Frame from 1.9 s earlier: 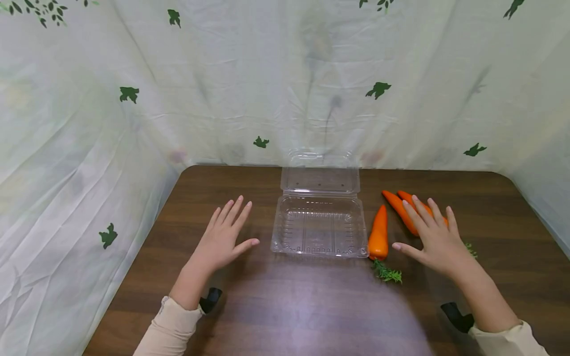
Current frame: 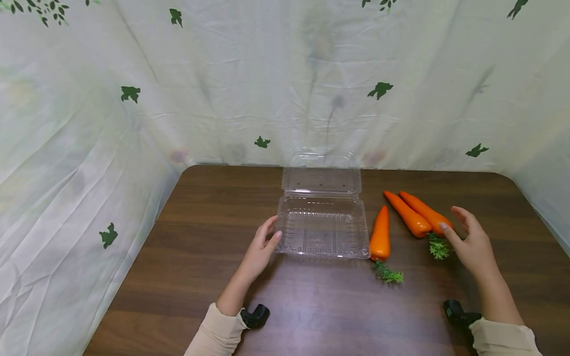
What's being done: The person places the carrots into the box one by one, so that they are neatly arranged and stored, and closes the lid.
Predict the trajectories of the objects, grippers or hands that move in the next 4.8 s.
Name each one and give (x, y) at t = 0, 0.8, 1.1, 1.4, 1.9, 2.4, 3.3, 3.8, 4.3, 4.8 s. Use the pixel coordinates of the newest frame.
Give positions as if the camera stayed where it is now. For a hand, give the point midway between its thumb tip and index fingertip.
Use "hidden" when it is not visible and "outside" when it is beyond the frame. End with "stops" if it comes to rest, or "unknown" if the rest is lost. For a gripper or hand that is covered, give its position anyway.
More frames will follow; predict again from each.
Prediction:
orange carrot with green leaves: (430, 215) (430, 214) (431, 213) (435, 213) (443, 207) (436, 199) (387, 198) (357, 197) (335, 200) (321, 208)
right hand: (440, 215) (439, 220) (439, 222) (442, 220) (450, 212) (446, 205) (399, 200) (369, 198) (347, 200) (330, 204)

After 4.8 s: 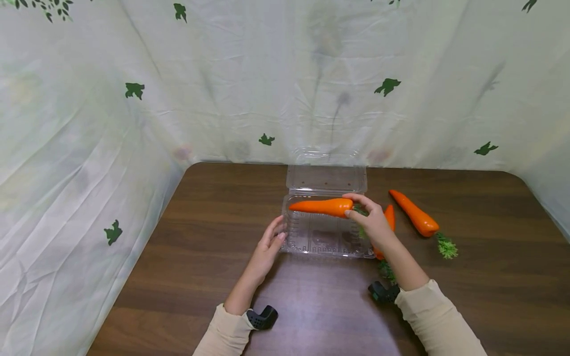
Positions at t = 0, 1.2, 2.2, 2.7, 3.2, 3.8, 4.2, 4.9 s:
right hand: (335, 203) (329, 206) (332, 208) (332, 207) (331, 203) (339, 197) (361, 194) (404, 199)

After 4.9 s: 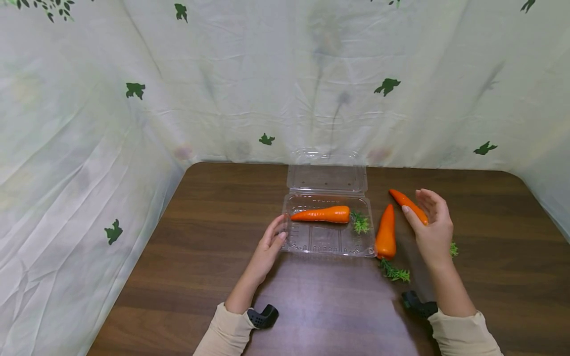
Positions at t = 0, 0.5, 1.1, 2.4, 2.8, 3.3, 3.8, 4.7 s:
orange carrot with green leaves: (412, 209) (412, 209) (412, 209) (420, 211) (423, 207) (419, 205) (408, 203) (358, 210)
right hand: (404, 198) (422, 206) (430, 213) (425, 218) (429, 215) (426, 212) (417, 210) (368, 211)

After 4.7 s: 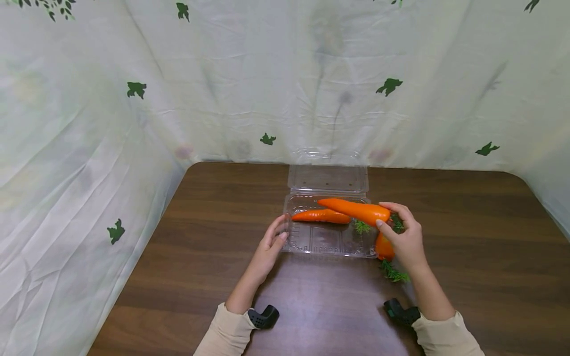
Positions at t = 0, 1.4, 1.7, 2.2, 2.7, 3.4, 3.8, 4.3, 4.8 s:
orange carrot with green leaves: (360, 211) (325, 218) (324, 219) (324, 223) (325, 225) stops
right hand: (370, 211) (333, 213) (332, 216) (333, 217) (331, 218) (356, 200) (378, 205) (391, 218) (389, 232)

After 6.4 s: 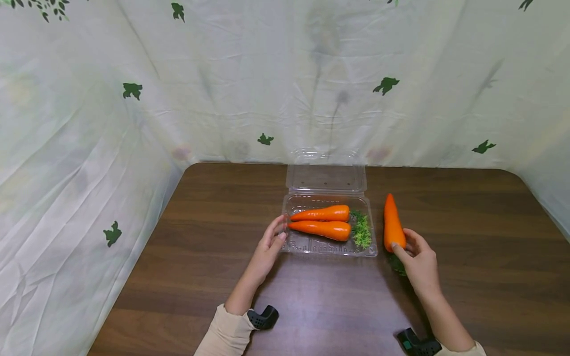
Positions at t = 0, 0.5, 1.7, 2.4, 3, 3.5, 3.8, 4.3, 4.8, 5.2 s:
orange carrot with green leaves: (393, 225) (399, 218) (359, 187) (329, 186) (326, 208) (325, 227) (326, 234) (325, 237) stops
right hand: (389, 236) (396, 230) (364, 201) (335, 200) (334, 217) (337, 229) (337, 234) (334, 236) (332, 237) (343, 218)

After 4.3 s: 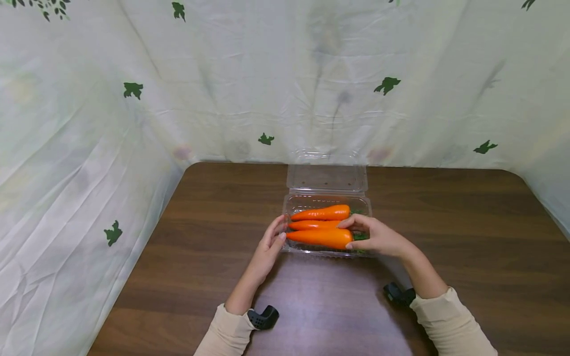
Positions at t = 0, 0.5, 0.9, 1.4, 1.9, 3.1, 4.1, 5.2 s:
clear plastic box's hinged lid: (327, 170) (327, 170) (327, 170) (327, 170) (327, 170) (327, 164) (328, 172) (328, 215)
left hand: (277, 225) (277, 225) (277, 225) (269, 215) (267, 187) (282, 175) (276, 177) (274, 215)
right hand: (334, 237) (333, 237) (343, 218) (365, 193) (364, 177) (356, 175) (365, 178) (366, 226)

